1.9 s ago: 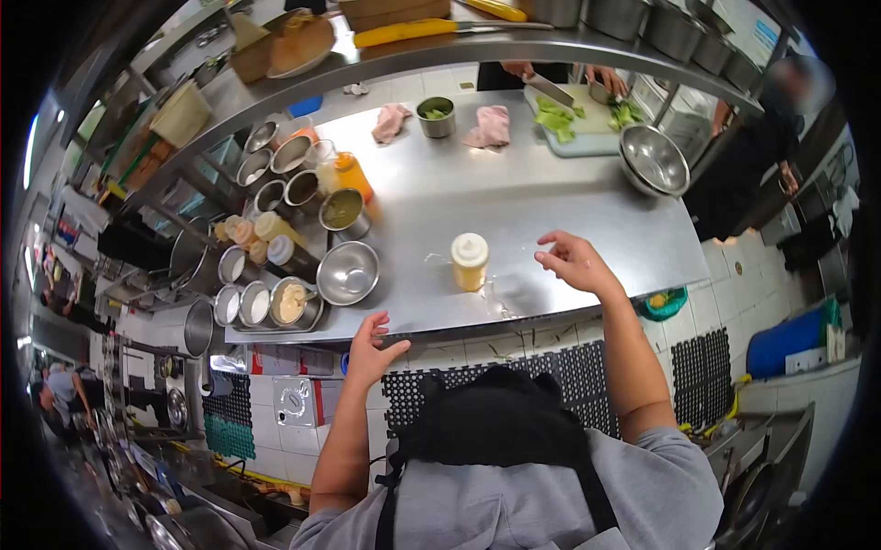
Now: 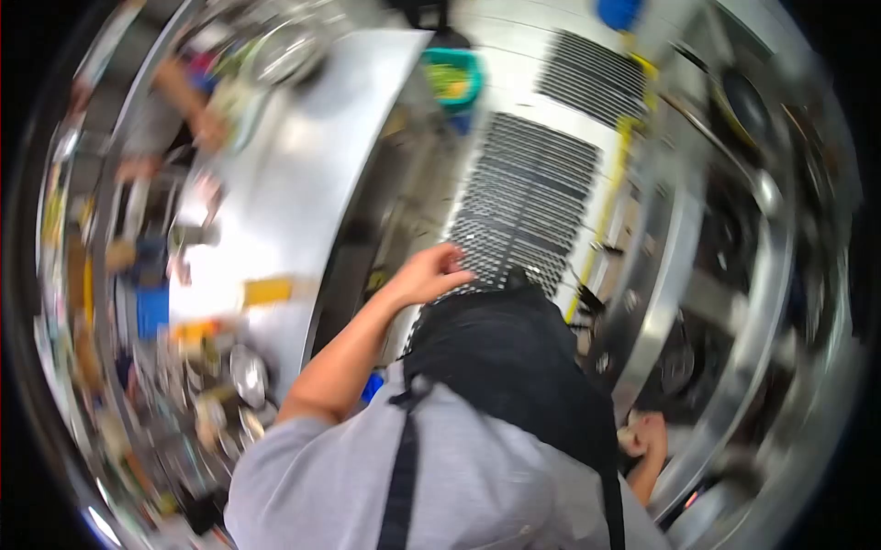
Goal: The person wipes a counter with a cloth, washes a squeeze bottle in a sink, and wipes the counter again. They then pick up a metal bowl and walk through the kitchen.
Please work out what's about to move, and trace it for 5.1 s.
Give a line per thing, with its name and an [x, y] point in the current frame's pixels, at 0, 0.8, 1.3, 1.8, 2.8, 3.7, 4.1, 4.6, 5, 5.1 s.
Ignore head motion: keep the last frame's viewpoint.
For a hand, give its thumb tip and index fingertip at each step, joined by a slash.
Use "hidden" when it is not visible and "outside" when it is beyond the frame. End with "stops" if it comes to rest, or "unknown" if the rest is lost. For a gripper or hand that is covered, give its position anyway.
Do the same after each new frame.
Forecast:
squeeze bottle of yellow oil with white cap: [262, 291] [262, 291] [262, 291] [257, 286] [259, 390] [268, 407] [269, 413] [278, 429] [269, 405] [266, 396]
beige wiping cloth: [630, 437] [353, 322] [275, 298] [276, 263] [242, 308] [253, 338] [262, 288] [256, 301] [269, 309] [273, 284]
left hand: [467, 280]/[460, 259] [350, 353]/[341, 338] [276, 339]/[283, 343] [257, 290]/[237, 287] [255, 378]/[236, 382] [265, 399]/[246, 401] [263, 405]/[249, 411] [272, 420]/[256, 422] [268, 398]/[248, 395] [266, 390]/[246, 385]
right hand: [638, 420]/[643, 418] [361, 262]/[371, 261] [259, 246]/[270, 221] [283, 294]/[273, 261] [235, 318]/[225, 307] [269, 344]/[263, 342] [234, 274]/[246, 273] [253, 316]/[235, 294] [282, 324]/[260, 317] [285, 294]/[265, 288]

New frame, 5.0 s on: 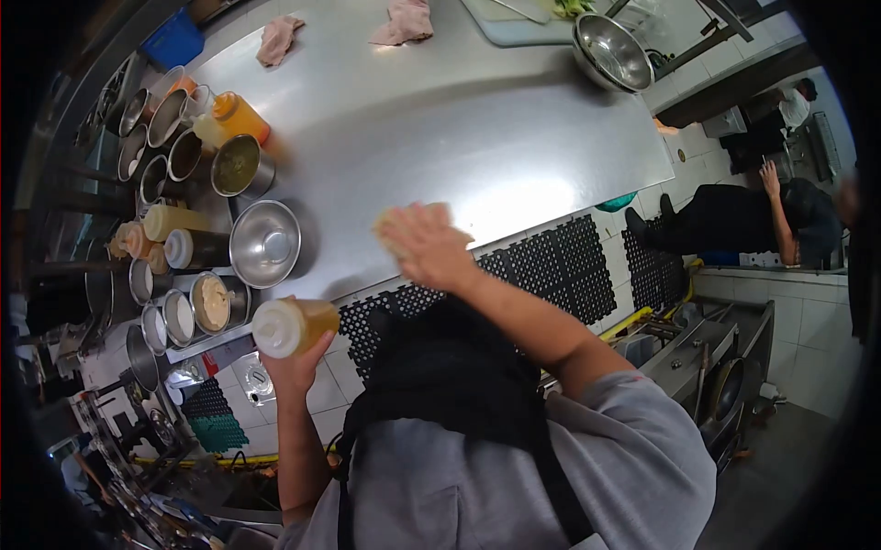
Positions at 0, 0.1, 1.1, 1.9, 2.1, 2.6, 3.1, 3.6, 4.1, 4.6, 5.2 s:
squeeze bottle of yellow oil with white cap: [295, 326] [305, 314] [275, 381] [530, 197] [560, 184] [525, 226] [449, 344] [404, 350] [398, 371] [381, 368] [504, 204]
beige wiping cloth: [410, 231] [446, 216] [341, 210] [649, 154] [660, 156] [653, 179] [499, 237] [615, 167] [482, 178] [429, 218] [632, 114]
left hand: [329, 336]/[288, 301] [340, 327]/[299, 290] [310, 386]/[265, 356] [546, 223]/[511, 171] [574, 211]/[539, 155] [542, 250]/[507, 200] [472, 354]/[433, 313] [436, 356]/[386, 322] [432, 370]/[373, 347] [413, 369]/[357, 340] [525, 223]/[478, 181]
right hand: [407, 258]/[388, 226] [446, 239]/[432, 207] [320, 221]/[308, 186] [645, 142]/[651, 126] [661, 142]/[669, 131] [649, 173]/[667, 169] [487, 263]/[494, 232] [611, 192]/[605, 155] [478, 196]/[484, 159] [432, 242]/[422, 204] [627, 105]/[635, 89]

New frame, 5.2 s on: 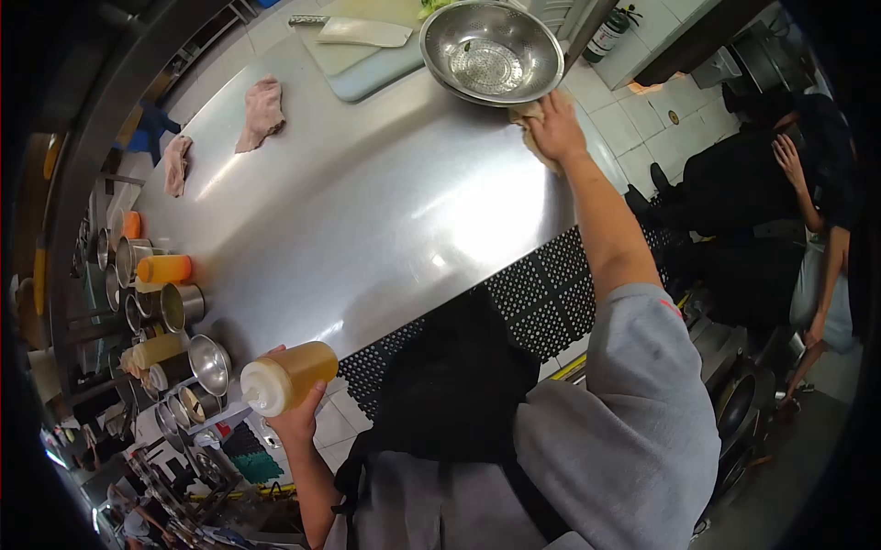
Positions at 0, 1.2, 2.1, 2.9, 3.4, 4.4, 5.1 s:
squeeze bottle of yellow oil with white cap: [289, 377] [241, 445] [244, 413] [242, 449] [251, 464] [258, 427] [364, 451]
beige wiping cloth: [541, 126] [228, 293] [368, 114] [235, 313] [209, 256] [367, 296] [663, 160]
left hand: [318, 384]/[272, 353] [261, 444]/[228, 431] [267, 412]/[232, 398] [260, 447]/[232, 437] [267, 458]/[240, 454] [283, 432]/[246, 410] [395, 454]/[347, 432]
right hand: [530, 117]/[539, 88] [236, 315]/[219, 287] [347, 118]/[359, 96] [247, 330]/[222, 312] [211, 271]/[192, 254] [373, 327]/[354, 294] [670, 165]/[685, 151]

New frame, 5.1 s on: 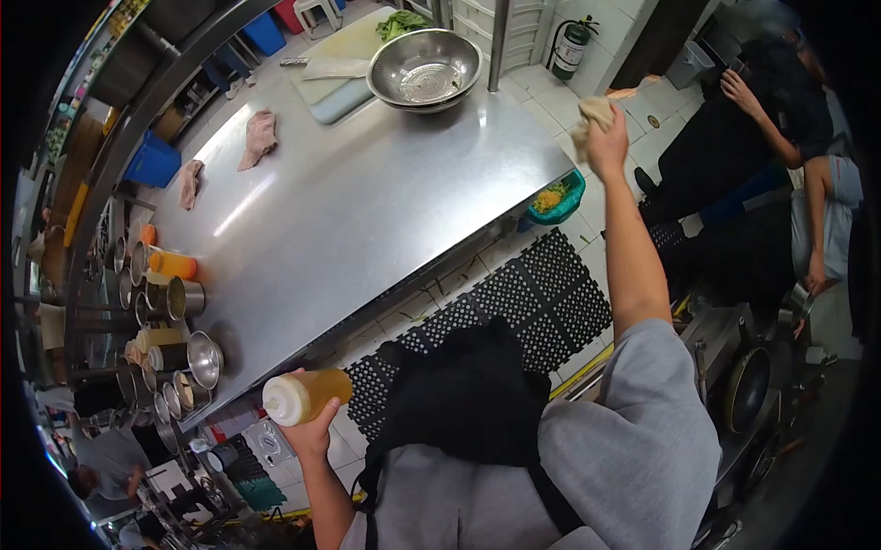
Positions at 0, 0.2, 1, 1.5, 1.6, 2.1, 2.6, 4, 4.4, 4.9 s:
squeeze bottle of yellow oil with white cap: [307, 395] [308, 390] [306, 343] [398, 459] [424, 474] outside outside outside outside outside
beige wiping cloth: [592, 124] [523, 144] [542, 155] stops
left hand: [336, 402]/[294, 375] [339, 399]/[294, 368] [330, 374]/[309, 322] [388, 490]/[419, 454] [403, 511]/[441, 482] outside [462, 548]/[506, 530] outside outside outside
right hand: [592, 121]/[605, 106] [540, 151]/[545, 123] [479, 398]/[490, 386] [436, 461]/[407, 433] [453, 487]/[417, 460] [506, 545]/[495, 533] outside/[489, 548] outside outside outside

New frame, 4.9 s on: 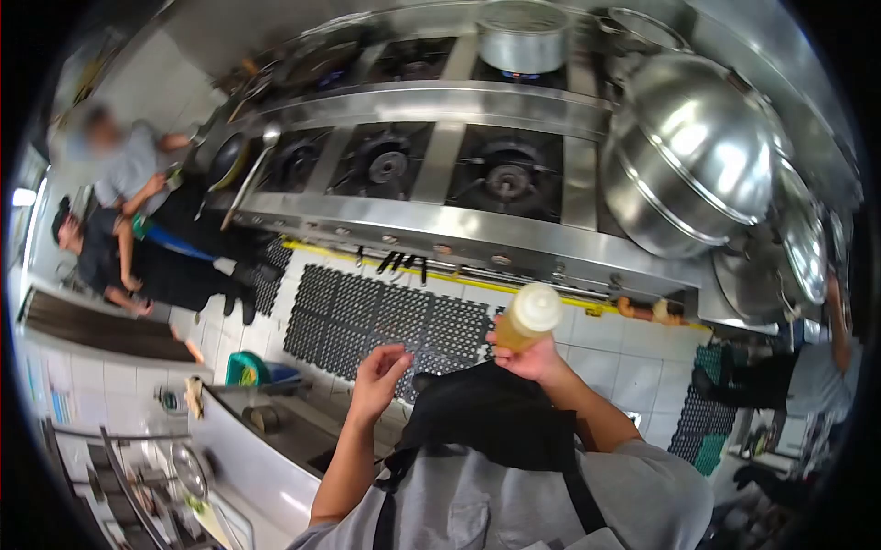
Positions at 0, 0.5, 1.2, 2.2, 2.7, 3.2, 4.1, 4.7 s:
squeeze bottle of yellow oil with white cap: [527, 318] [508, 337] [478, 337] [472, 332] [365, 318] [319, 276] [275, 208] [278, 251]
left hand: [407, 359]/[406, 350] [380, 379]/[382, 382] [387, 406]/[386, 410] [385, 409]/[384, 413] [340, 413]/[340, 417] [305, 373]/[306, 377] [258, 307]/[263, 305] [282, 276]/[283, 275]
right hand: [531, 310]/[499, 319] [514, 322]/[481, 338] [484, 322]/[455, 342] [481, 322]/[449, 340] [373, 306]/[348, 324] [325, 260]/[302, 277] [278, 206]/[263, 214] [282, 248]/[271, 241]

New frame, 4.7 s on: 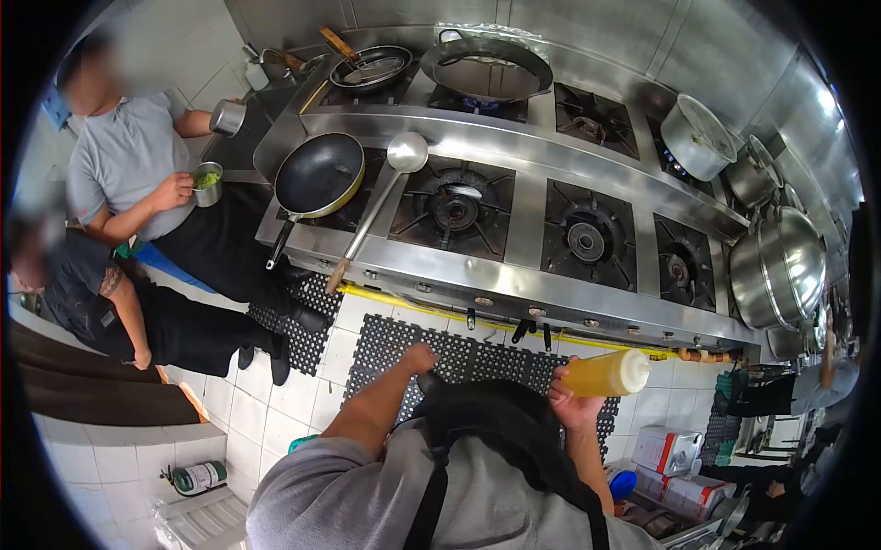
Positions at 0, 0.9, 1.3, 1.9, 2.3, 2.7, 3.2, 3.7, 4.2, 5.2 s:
squeeze bottle of yellow oil with white cap: [606, 374] [640, 406] [642, 409] [624, 423] [616, 412] [596, 416] [593, 415] [590, 416] [589, 404] [594, 417]
left hand: [438, 364]/[430, 359] [502, 439]/[489, 441] [515, 445]/[501, 442] [502, 448]/[490, 445] [492, 441]/[483, 439] [481, 427]/[470, 425] [460, 426]/[450, 424] [458, 427]/[447, 425] [559, 429]/[556, 395] [604, 455]/[614, 401]
right hand: [600, 367]/[577, 358] [639, 400]/[621, 406] [640, 404]/[622, 412] [622, 416]/[603, 423] [616, 409]/[595, 413] [604, 405]/[579, 415] [600, 406]/[574, 413] [598, 405]/[572, 416] [599, 393]/[572, 400] [581, 402]/[555, 417]

